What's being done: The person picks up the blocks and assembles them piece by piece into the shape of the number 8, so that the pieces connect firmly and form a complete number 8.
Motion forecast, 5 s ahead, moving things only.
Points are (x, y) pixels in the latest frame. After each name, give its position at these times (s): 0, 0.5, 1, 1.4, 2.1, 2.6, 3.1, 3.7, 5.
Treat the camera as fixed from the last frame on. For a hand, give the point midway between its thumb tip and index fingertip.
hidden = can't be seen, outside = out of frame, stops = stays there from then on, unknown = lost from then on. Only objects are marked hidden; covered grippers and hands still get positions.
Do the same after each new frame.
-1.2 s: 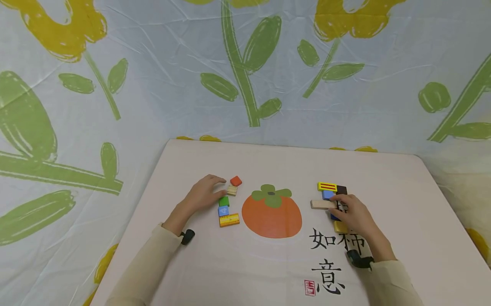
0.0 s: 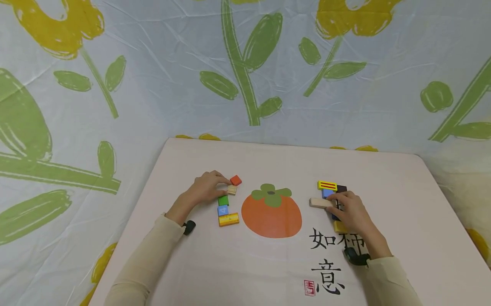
small plain wooden block: (232, 190) (233, 188) (248, 180) (260, 180) stops
long plain wooden block: (321, 202) (313, 199) (292, 194) (278, 193) stops
left hand: (230, 190) (231, 188) (246, 183) (258, 182) (260, 184) (260, 185) (260, 186) (260, 184) (218, 210)
right hand: (330, 206) (322, 202) (300, 197) (284, 195) stops

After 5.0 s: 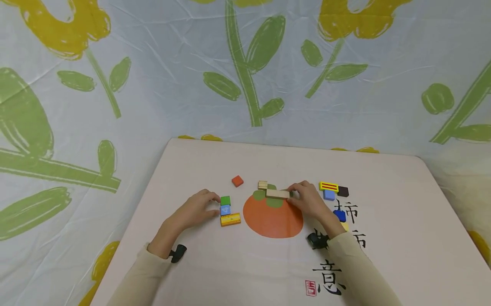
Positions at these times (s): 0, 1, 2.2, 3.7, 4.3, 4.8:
light blue block with white marking: (226, 210) (226, 210) (226, 210) (262, 199) stops
left hand: (220, 210) (222, 216) (223, 215) (260, 201) stops

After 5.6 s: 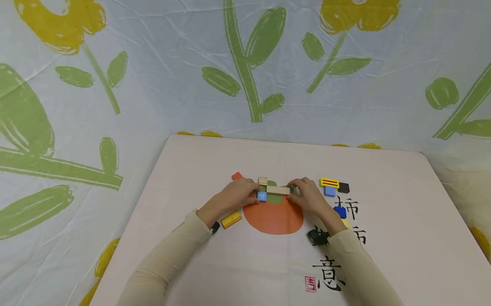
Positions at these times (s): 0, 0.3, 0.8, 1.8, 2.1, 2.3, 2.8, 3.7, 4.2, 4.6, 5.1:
black block: (344, 188) (344, 188) (344, 188) (344, 188) (343, 188) (343, 188) (344, 185) (300, 180) (294, 183) stops
right hand: (289, 192) (294, 191) (320, 190) (348, 187) (348, 188) (348, 189) (349, 186) (305, 182) (299, 185) stops

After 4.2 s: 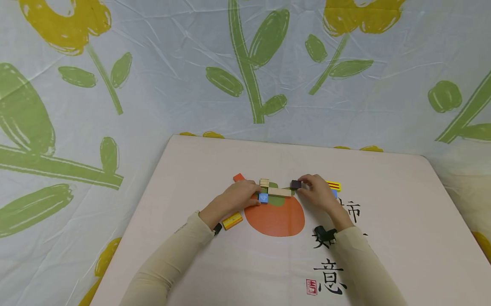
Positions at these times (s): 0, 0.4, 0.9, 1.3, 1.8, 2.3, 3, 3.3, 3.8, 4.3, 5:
right hand: (301, 186) (300, 188) (300, 187) (299, 187) (299, 188) (299, 187) (316, 188) (334, 194) (348, 209) (352, 227) (350, 229)

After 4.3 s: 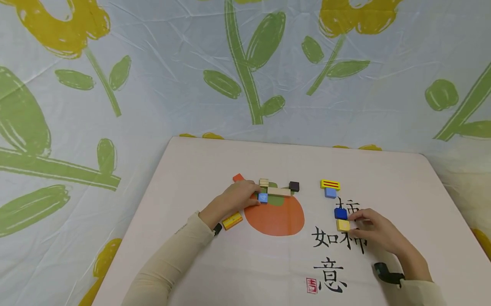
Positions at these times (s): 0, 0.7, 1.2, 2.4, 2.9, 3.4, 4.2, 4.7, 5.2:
pale yellow square block: (343, 225) (342, 226) (325, 213) (296, 202) stops
right hand: (350, 227) (348, 229) (331, 217) (302, 205) stops

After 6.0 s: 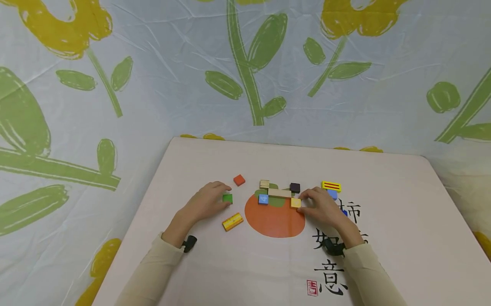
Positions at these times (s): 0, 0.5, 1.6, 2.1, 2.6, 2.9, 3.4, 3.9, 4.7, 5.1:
green block: (227, 198) (227, 198) (230, 199) (238, 201) (254, 210) (259, 212) stops
left hand: (231, 199) (225, 200) (228, 202) (236, 205) (252, 214) (256, 216) stops
right hand: (301, 207) (301, 207) (302, 207) (302, 207) (302, 207) (301, 207) (301, 206) (301, 207) (301, 205) (314, 199)

